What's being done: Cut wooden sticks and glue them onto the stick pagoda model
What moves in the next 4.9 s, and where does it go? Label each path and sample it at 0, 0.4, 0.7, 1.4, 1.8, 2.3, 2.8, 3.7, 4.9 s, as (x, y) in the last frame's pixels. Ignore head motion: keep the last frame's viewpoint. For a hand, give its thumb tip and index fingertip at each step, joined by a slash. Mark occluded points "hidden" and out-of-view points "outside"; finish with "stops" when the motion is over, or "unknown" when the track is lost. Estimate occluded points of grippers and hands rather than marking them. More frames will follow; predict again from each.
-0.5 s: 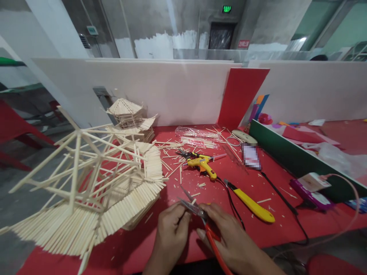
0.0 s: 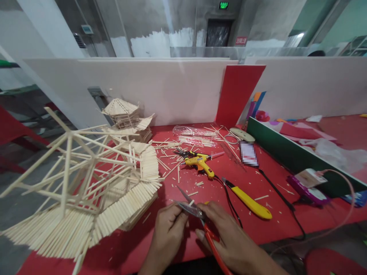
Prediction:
scissors with red and yellow handles: (202, 216) (204, 220) (210, 217) (198, 207) (178, 224) stops
yellow hot glue gun: (199, 163) (199, 163) (199, 163) (199, 163) (199, 163) (199, 163) (199, 163) (211, 158) (188, 183)
short wooden stick: (191, 205) (193, 207) (188, 202) (182, 202) (181, 207) (174, 204) (167, 204) (164, 198) (156, 191)
left hand: (189, 209)/(194, 219) (192, 210)/(191, 224) (189, 201)/(191, 211) (182, 202)/(183, 204) (180, 207)/(186, 210) (172, 206)/(175, 205) (163, 205)/(166, 204) (168, 201)/(164, 201) (156, 194)/(164, 197)
right hand: (202, 234)/(195, 216) (199, 234)/(199, 225) (204, 228)/(205, 228) (207, 220)/(199, 204) (190, 209)/(183, 206) (178, 208)/(179, 213) (182, 198)/(180, 198) (207, 175)/(212, 171) (187, 197)/(194, 195)

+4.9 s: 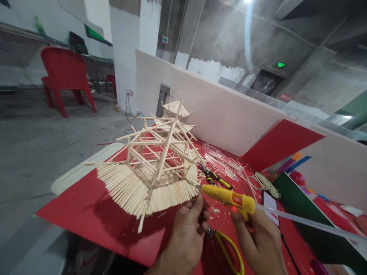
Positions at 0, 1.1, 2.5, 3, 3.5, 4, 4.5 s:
yellow hot glue gun: (236, 202) (237, 202) (237, 198) (239, 199) (239, 199) (244, 200) (244, 199)
left hand: (205, 194)/(202, 201) (204, 194)/(201, 202) (205, 194)/(201, 201) (206, 194)/(201, 201) (208, 192)/(203, 201) (207, 190)/(204, 199) (206, 186)/(204, 194)
right hand: (235, 213)/(235, 215) (237, 215)/(236, 214) (232, 203)/(237, 205) (235, 205)/(238, 204) (236, 205)/(239, 206) (238, 205)/(240, 201) (240, 205)/(243, 207)

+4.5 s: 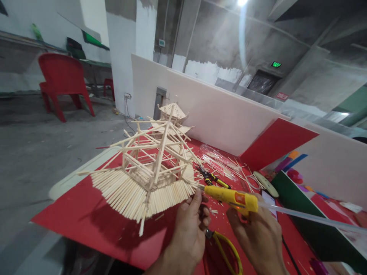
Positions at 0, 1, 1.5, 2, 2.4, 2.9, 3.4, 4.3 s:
yellow hot glue gun: (239, 199) (238, 215) (243, 220) stops
left hand: (202, 188)/(200, 195) (194, 187)/(198, 191) (193, 186)/(199, 189) unknown
right hand: (235, 205)/(238, 207) (236, 209)/(234, 211) (202, 189)/(199, 191) (205, 189)/(203, 185) (207, 190)/(202, 190) stops

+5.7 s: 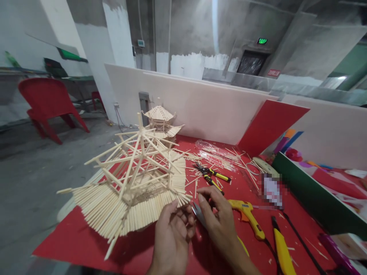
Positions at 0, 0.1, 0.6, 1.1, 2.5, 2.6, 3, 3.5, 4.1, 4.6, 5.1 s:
yellow hot glue gun: (246, 211) (246, 211) (246, 211) (246, 211) (246, 211) (246, 211) (246, 211) (246, 211) (245, 210) (248, 203) (253, 194)
short wooden stick: hidden hidden hidden hidden hidden hidden hidden (207, 226) (201, 241) (190, 240) (182, 234)
left hand: (178, 201)/(183, 204) (178, 204)/(183, 208) (164, 236)/(163, 233) (124, 244)/(116, 235) (120, 240)/(114, 227) (125, 250)/(122, 238) (188, 237)/(189, 233) (209, 227)/(203, 232) (205, 242)/(195, 238) (194, 243)/(188, 240) (189, 236)/(182, 237)
right hand: (201, 198)/(197, 197) (200, 199)/(195, 197) (198, 209)/(193, 204) (177, 241)/(175, 216) (165, 258)/(154, 239) (182, 242)/(174, 242) (189, 191)/(192, 184) (212, 228)/(204, 224) (254, 219)/(248, 216) unknown

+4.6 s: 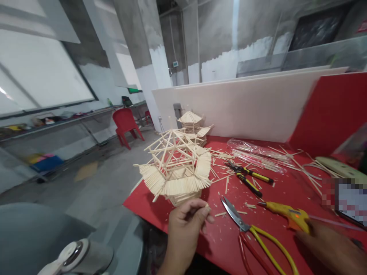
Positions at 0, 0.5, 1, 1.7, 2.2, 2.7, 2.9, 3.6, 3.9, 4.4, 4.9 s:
yellow hot glue gun: (290, 202) (289, 188) (240, 169) (237, 168) (241, 170) (283, 207) (280, 214) stops
short wooden stick: (207, 206) (198, 197) (203, 179) (206, 178) (209, 179) (222, 204) (226, 210) (206, 198) (207, 205) (221, 210) (228, 222)
left hand: (209, 207)/(206, 208) (203, 199)/(200, 200) (203, 180)/(199, 177) (202, 177)/(204, 176) (202, 177)/(210, 176) (220, 206)/(218, 206) (227, 211)/(226, 212) (206, 198)/(211, 201) (209, 204)/(212, 210) (220, 206)/(218, 211) (231, 219)/(227, 224)

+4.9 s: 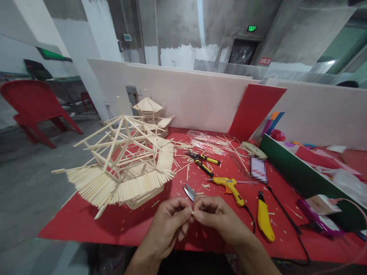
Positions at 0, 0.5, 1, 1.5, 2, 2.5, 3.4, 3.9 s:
short wooden stick: (193, 213) (186, 207) (178, 205) (171, 175) (167, 176) stops
left hand: (195, 209)/(191, 214) (188, 206)/(184, 212) (180, 206)/(179, 211) (169, 195)/(173, 191) (166, 197)/(170, 194) stops
right hand: (193, 214)/(196, 223) (189, 207)/(190, 218) (182, 210)/(179, 205) (177, 177)/(177, 171) (175, 178)/(175, 172) (176, 179)/(174, 172) (180, 179)/(177, 173) (175, 179)/(173, 174)

